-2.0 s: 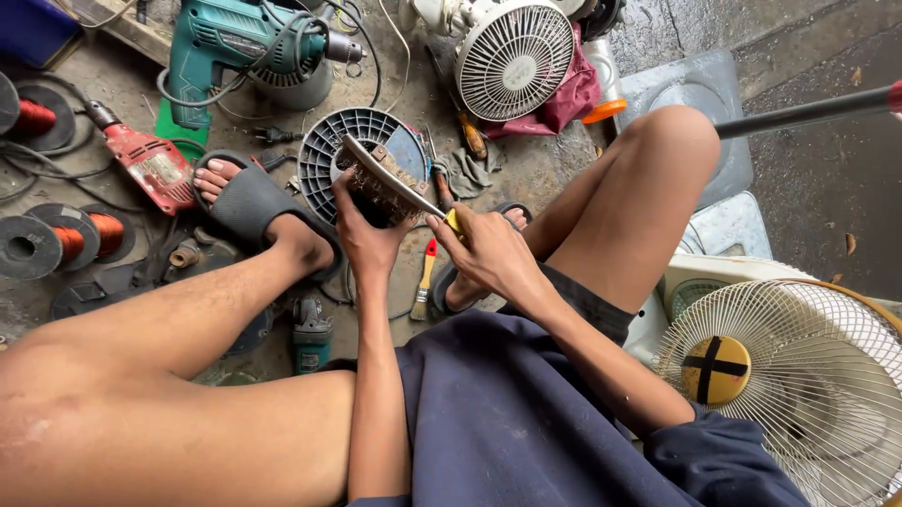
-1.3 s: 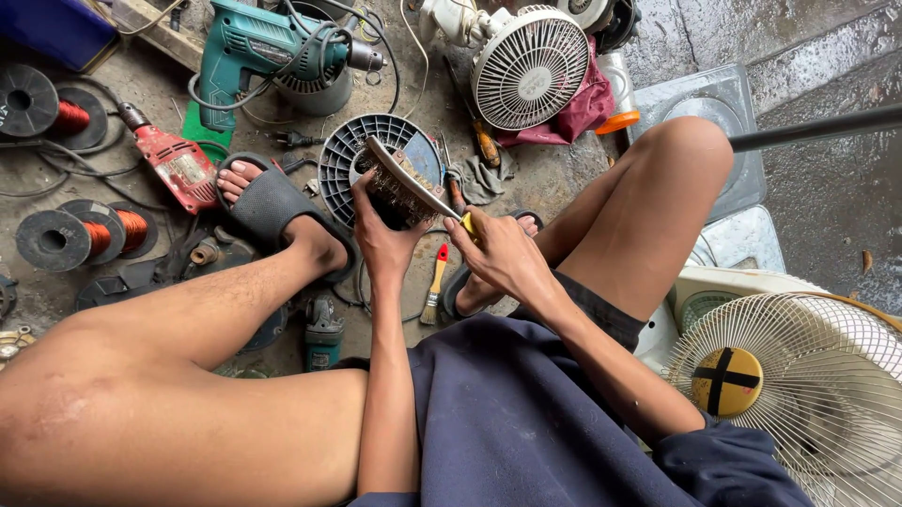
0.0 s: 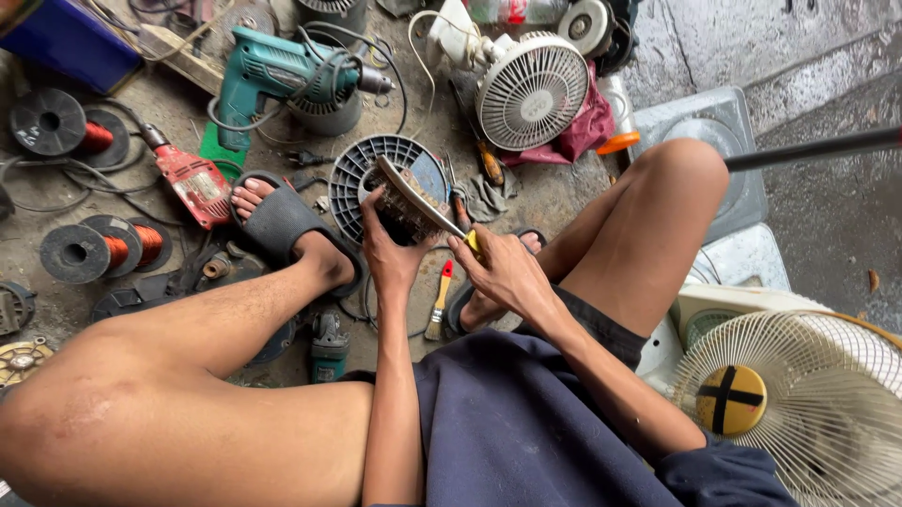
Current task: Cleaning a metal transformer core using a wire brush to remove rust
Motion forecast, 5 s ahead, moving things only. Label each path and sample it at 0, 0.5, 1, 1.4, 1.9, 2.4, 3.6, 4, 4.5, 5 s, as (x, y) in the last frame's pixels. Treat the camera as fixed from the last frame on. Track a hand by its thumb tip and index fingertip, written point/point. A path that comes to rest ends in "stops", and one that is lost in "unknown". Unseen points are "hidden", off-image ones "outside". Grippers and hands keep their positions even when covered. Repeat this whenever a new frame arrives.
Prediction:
wire brush with yellow handle: (447, 224) (444, 222) (440, 223) (437, 222) (433, 225) (440, 243) (392, 190) (401, 198) (400, 184) (406, 200)
rusty metal transformer core: (406, 211) (402, 212) (398, 206) (394, 203) (393, 205) (383, 205) (381, 204) (383, 200) (386, 195) (387, 204)
left hand: (438, 238)/(385, 185) (434, 233)/(380, 181) (428, 232)/(378, 178) (422, 230)/(373, 178) (423, 229)/(371, 182) (416, 225)/(358, 176) (425, 212)/(361, 178) (429, 210)/(355, 178) (430, 211)/(353, 177) (422, 219)/(364, 182)
right hand: (455, 243)/(476, 256) (452, 245)/(475, 254) (451, 250)/(473, 252) (448, 248)/(468, 252) (456, 244)/(462, 252) (467, 273)/(473, 271) (409, 219)/(424, 211) (418, 234)/(430, 216) (408, 203)/(431, 204) (413, 220)/(439, 216)

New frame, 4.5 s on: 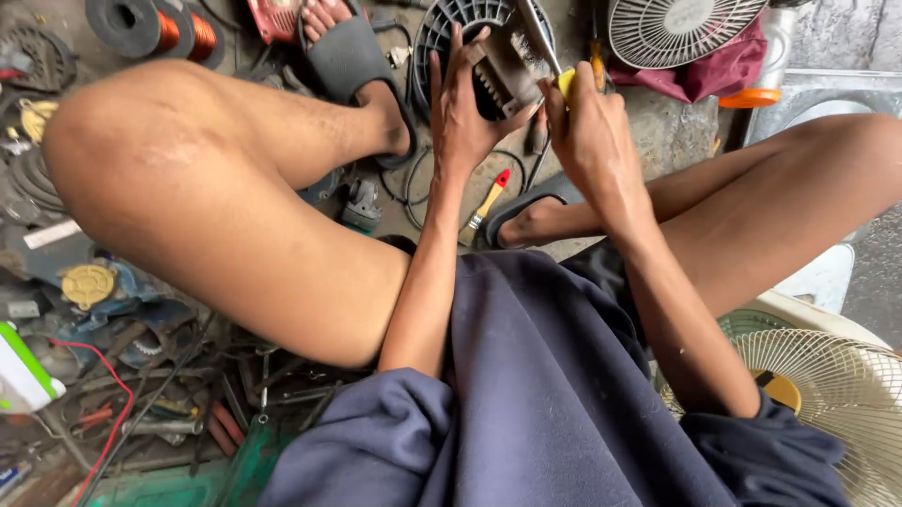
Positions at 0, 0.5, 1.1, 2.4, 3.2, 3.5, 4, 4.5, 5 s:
wire brush with yellow handle: (551, 59) (550, 82) (556, 154) (532, 51) (520, 20) (517, 17) (506, 20) (563, 140) (543, 97)
left hand: (543, 110)/(480, 35) (529, 117)/(491, 47) (530, 120)/(485, 41) (542, 114)/(503, 39) stops
right hand: (550, 87)/(574, 98) (548, 109)/(578, 116) (563, 196)/(591, 171) (535, 79)/(569, 96) (519, 45)/(555, 64) (518, 41)/(554, 54) (500, 46)/(523, 67) (564, 181)/(581, 184) (541, 144)/(561, 126)

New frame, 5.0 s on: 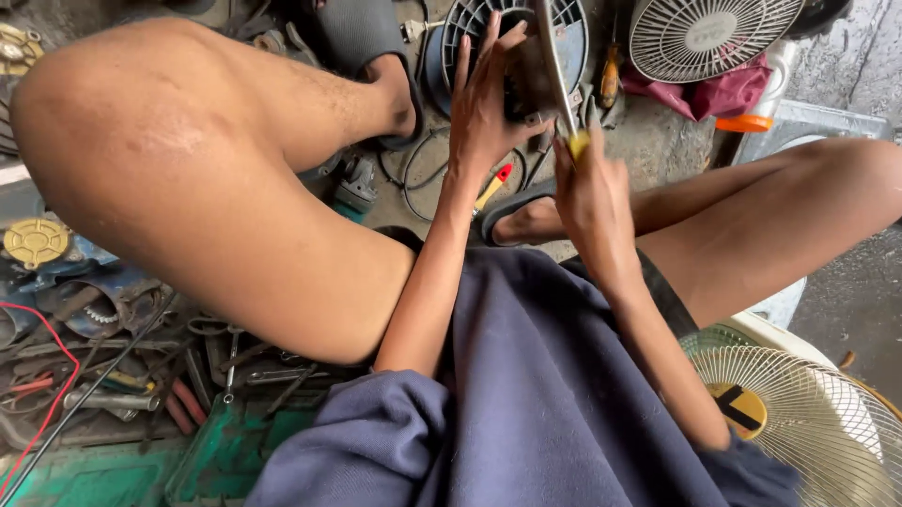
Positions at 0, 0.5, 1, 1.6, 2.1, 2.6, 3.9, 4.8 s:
wire brush with yellow handle: (565, 104) (577, 88) (579, 65) (560, 119) (567, 82) (570, 118) (587, 110) (580, 63)
right hand: (555, 153)/(577, 137) (565, 115)/(590, 93) (569, 82)/(589, 74) (551, 159)/(570, 147) (558, 103)/(579, 104) (559, 166)/(585, 144) (579, 150)/(591, 147) (570, 80)/(596, 92)

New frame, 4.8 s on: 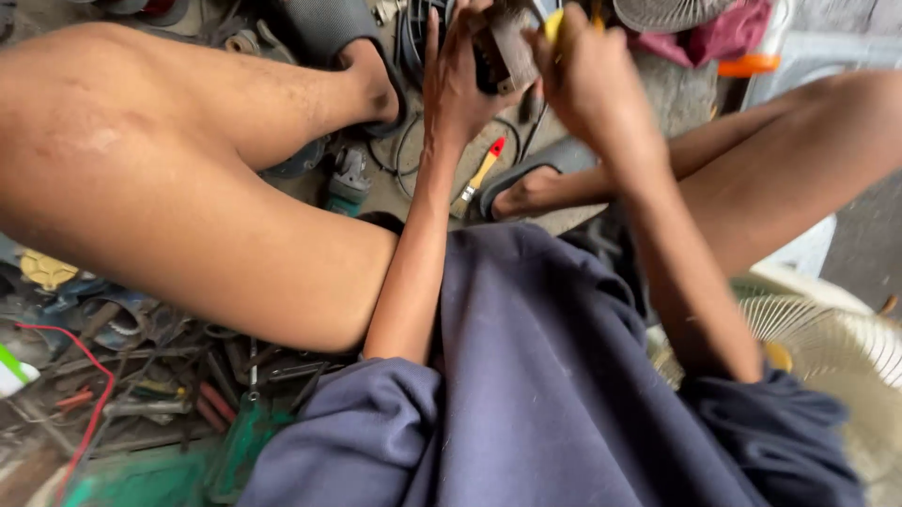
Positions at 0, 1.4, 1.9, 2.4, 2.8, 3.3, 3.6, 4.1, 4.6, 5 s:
wire brush with yellow handle: (544, 17) outside (641, 31) (609, 1) outside outside outside outside outside outside
rusty metal transformer core: (505, 51) (494, 42) (508, 38) (514, 42) (515, 39) (517, 38) (519, 28) (528, 17) (519, 24) (526, 18)
left hand: (531, 79)/(491, 1) (520, 86)/outside (530, 103)/outside (482, 11)/(477, 10) (487, 9)/(481, 6) (487, 1)/(479, 4) outside/(481, 1) outside outside/(485, 15) (510, 26)/(507, 61)
right hand: (536, 38)/(566, 46) (529, 14)/(567, 42) (610, 73)/(617, 92) (546, 48)/(571, 57) (550, 44)/(580, 58) (545, 44)/(575, 58) (549, 29)/(575, 39) (544, 32)/(578, 32) (549, 22)/(583, 13) outside

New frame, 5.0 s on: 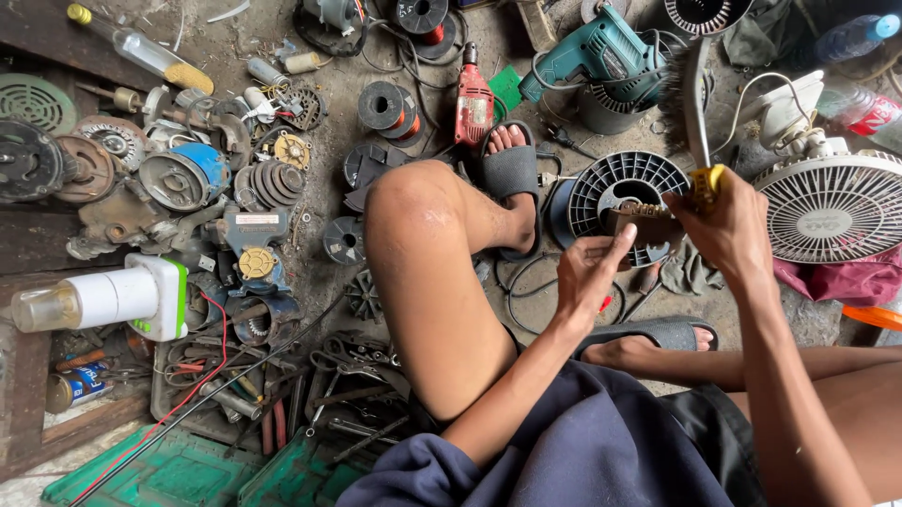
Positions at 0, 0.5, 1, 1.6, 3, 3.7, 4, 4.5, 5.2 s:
wire brush with yellow handle: (699, 144) (607, 131) (717, 139) (723, 165) (707, 301) (686, 300) (697, 234) (677, 260) (689, 245)
rusty metal transformer core: (645, 228) (636, 232) (636, 227) (636, 227) (632, 228) (625, 233) (631, 230) stops
left hand: (632, 232)/(623, 251) (638, 254)/(648, 262) (608, 245)/(596, 248) (604, 247)/(607, 249) (648, 261)/(620, 200) stops
right hand: (667, 199)/(693, 196) (618, 182)/(639, 168) (688, 194)/(716, 187) (672, 211)/(700, 197) (712, 335)/(736, 363) (693, 331)/(720, 337) (699, 271)/(731, 238) (669, 296)/(687, 292) (689, 280)/(706, 292)

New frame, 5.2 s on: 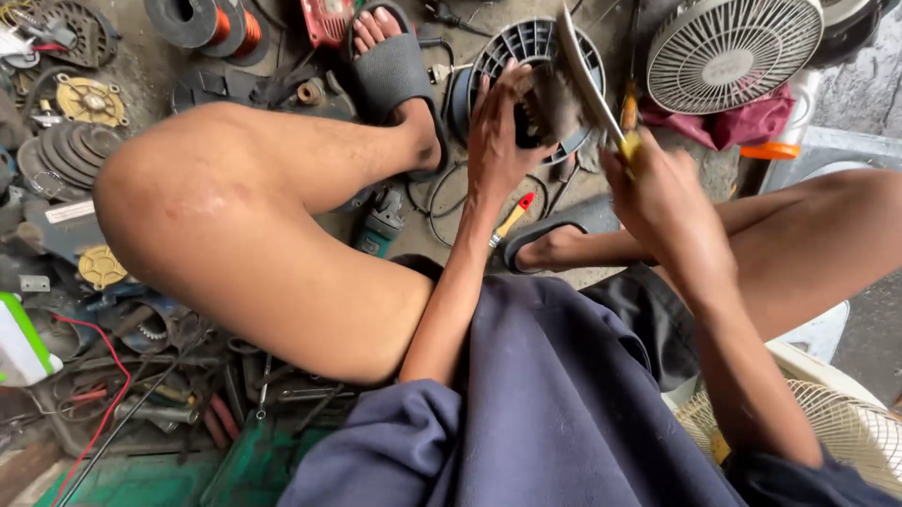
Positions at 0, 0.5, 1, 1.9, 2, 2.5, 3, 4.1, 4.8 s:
wire brush with yellow handle: (606, 115) (616, 101) (640, 151) (589, 155) (566, 98) (563, 80) (569, 94) (605, 177) (518, 81)
rusty metal transformer core: (544, 107) (553, 106) (542, 104) (543, 105) (536, 108) (538, 105) (537, 103) (549, 107) (548, 75)
left hand: (560, 141)/(526, 70) (563, 141)/(534, 68) (561, 141)/(522, 62) (572, 132)/(531, 62) (567, 137)/(531, 62) (561, 128)/(527, 60) (561, 129)/(525, 64) (569, 134)/(537, 70) (536, 109)/(524, 57)
right hand: (610, 159)/(628, 168) (624, 152)/(638, 153) (643, 185)/(671, 207) (587, 189)/(604, 188) (558, 121)/(581, 110) (559, 106)/(584, 122) (569, 119)/(597, 139) (609, 217)/(629, 234) (530, 117)/(552, 123)

